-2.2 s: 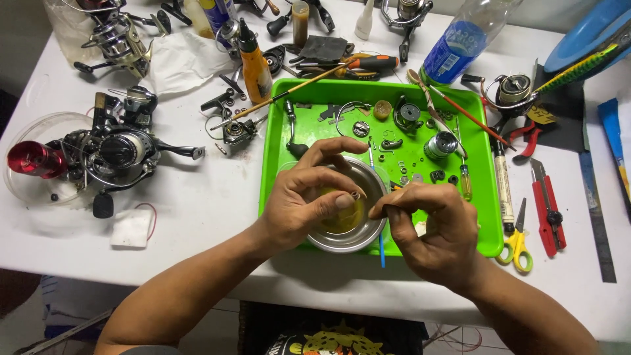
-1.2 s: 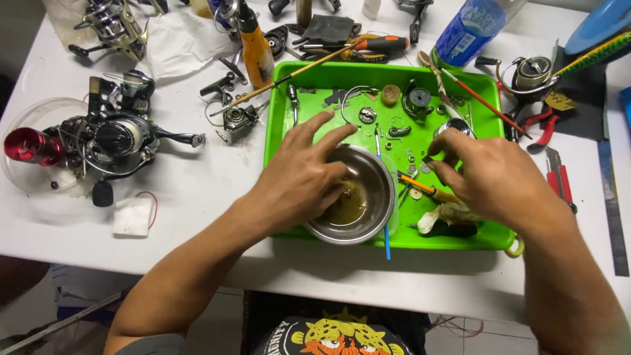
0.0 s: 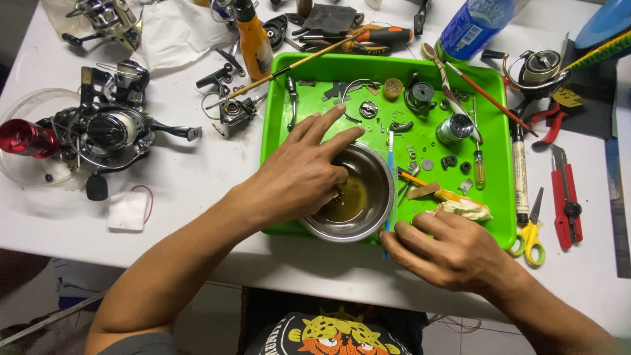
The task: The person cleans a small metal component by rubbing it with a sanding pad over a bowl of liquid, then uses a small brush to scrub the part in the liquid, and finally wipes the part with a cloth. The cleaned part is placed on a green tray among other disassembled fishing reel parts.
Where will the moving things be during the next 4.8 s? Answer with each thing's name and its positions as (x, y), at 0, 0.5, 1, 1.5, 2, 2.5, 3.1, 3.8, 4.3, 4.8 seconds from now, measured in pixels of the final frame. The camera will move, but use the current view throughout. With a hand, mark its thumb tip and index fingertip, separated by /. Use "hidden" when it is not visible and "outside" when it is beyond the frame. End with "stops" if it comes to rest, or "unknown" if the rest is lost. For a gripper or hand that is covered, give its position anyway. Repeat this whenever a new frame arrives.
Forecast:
blue-handled small brush: (386, 229) (462, 227) (392, 182) (395, 195) (401, 188) (397, 188) (415, 188) (427, 228) (403, 216) (396, 211)
left hand: (342, 184)/(327, 189) (333, 201)/(327, 195) (337, 197)/(330, 197) (338, 199)/(331, 195) (332, 201)/(326, 191) (330, 196)/(325, 196) (332, 201)/(330, 194) (332, 190)/(333, 188) (328, 197)/(324, 190) (328, 195)/(323, 189)
right hand: (397, 244)/(386, 234) (489, 252)/(500, 237) (376, 195)/(374, 185) (373, 199)/(371, 194) (379, 194)/(377, 187) (376, 193)/(372, 187) (390, 194)/(386, 186) (397, 212)/(391, 212) (380, 209)/(373, 204) (373, 209)/(368, 203)

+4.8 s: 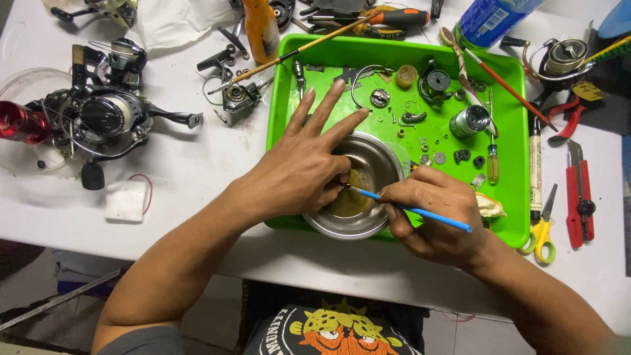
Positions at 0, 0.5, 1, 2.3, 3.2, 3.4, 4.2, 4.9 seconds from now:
blue-handled small brush: (410, 208) (410, 208) (410, 205) (419, 258) stops
stained white cloth: (489, 206) (489, 206) (489, 206) (489, 206) (464, 199) (491, 178) (388, 199) (405, 203)
small metal ring part: (347, 186) (348, 186) (347, 189) (355, 177) (363, 179) hidden hidden hidden
left hand: (336, 188)/(331, 182) (336, 186)/(331, 183) (334, 187)/(330, 184) (346, 183)/(344, 170) (355, 183)/(355, 172) (359, 183)/(345, 171) (375, 175)/(373, 167) (380, 189)/(384, 166)
right hand: (386, 206)/(381, 199) (386, 205)/(383, 199) (389, 202)/(385, 196) (414, 215)/(409, 208) (472, 208)/(474, 190) (504, 183)/(510, 168) (389, 182)/(392, 154) (395, 182)/(395, 172)

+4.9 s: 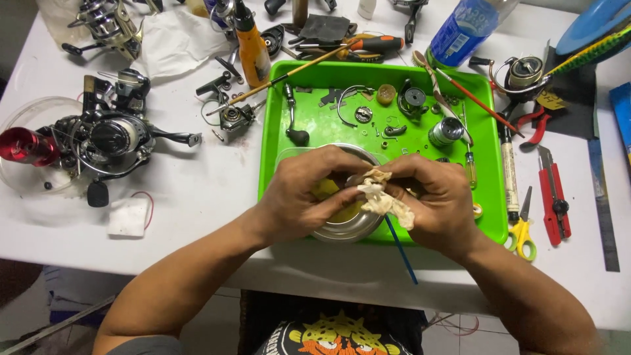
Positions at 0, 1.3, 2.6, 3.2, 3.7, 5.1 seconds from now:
stained white cloth: (382, 197) (367, 203) (374, 209) (361, 186) (374, 177) (375, 163)
right hand: (378, 186)/(377, 177) (373, 193)/(368, 202) (363, 230)/(380, 208) (365, 191)/(364, 194) (387, 170)/(384, 185) (360, 203)/(377, 187)

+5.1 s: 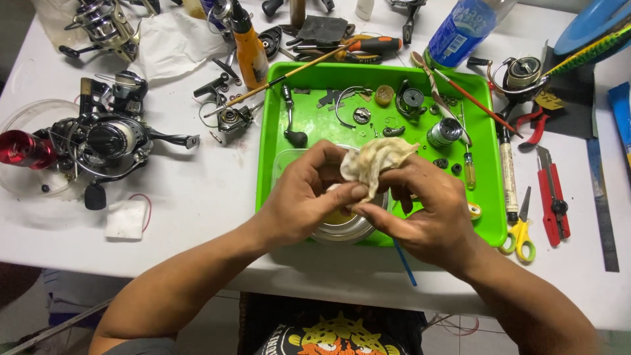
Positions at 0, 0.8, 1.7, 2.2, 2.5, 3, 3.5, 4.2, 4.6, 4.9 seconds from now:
stained white cloth: (373, 165) (360, 169) (348, 170) (339, 148) (322, 127) (285, 109) (251, 120) (260, 119) (266, 133) hidden
small metal ring part: hidden (361, 181) (362, 185) (440, 122) hidden hidden hidden hidden hidden hidden
left hand: (365, 190)/(360, 164) (353, 177)/(350, 149) (357, 188)/(359, 142) (331, 167)/(343, 149) (297, 157)/(311, 150) (273, 116)/(271, 118) (262, 124)/(262, 107) (280, 115)/(285, 98) (298, 128)/(294, 129) (326, 180)/(325, 170)
right hand: (358, 205)/(375, 188) (375, 181)/(371, 184) (361, 193)/(370, 178) (441, 130)/(443, 119) (423, 141)/(429, 135) (379, 157)/(385, 145) (322, 187)/(327, 183) (322, 186)/(332, 188) (328, 189)/(337, 179) (344, 185)/(347, 178)

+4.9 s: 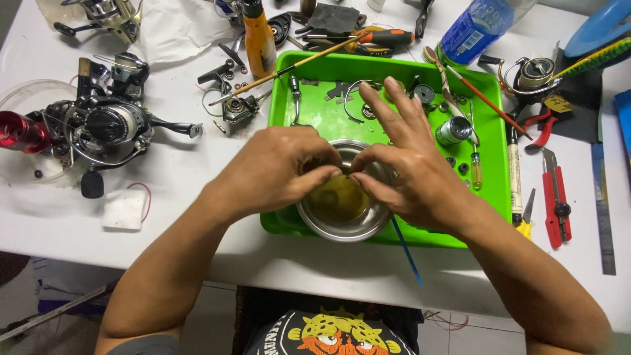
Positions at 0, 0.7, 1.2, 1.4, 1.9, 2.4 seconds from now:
tiny metal reel part: (346, 171) (358, 182) (367, 175) (371, 174) (369, 181) (372, 183)
left hand: (337, 175)/(336, 165) (352, 186)/(355, 179) (347, 174)/(342, 172) (350, 179)/(337, 175) (361, 182)/(368, 176) (366, 182)/(370, 181)
right hand: (355, 181)/(359, 174) (359, 180)/(357, 168) (368, 173)/(377, 167) (374, 172)/(384, 165) (377, 183)/(377, 175) (384, 180)/(371, 178)

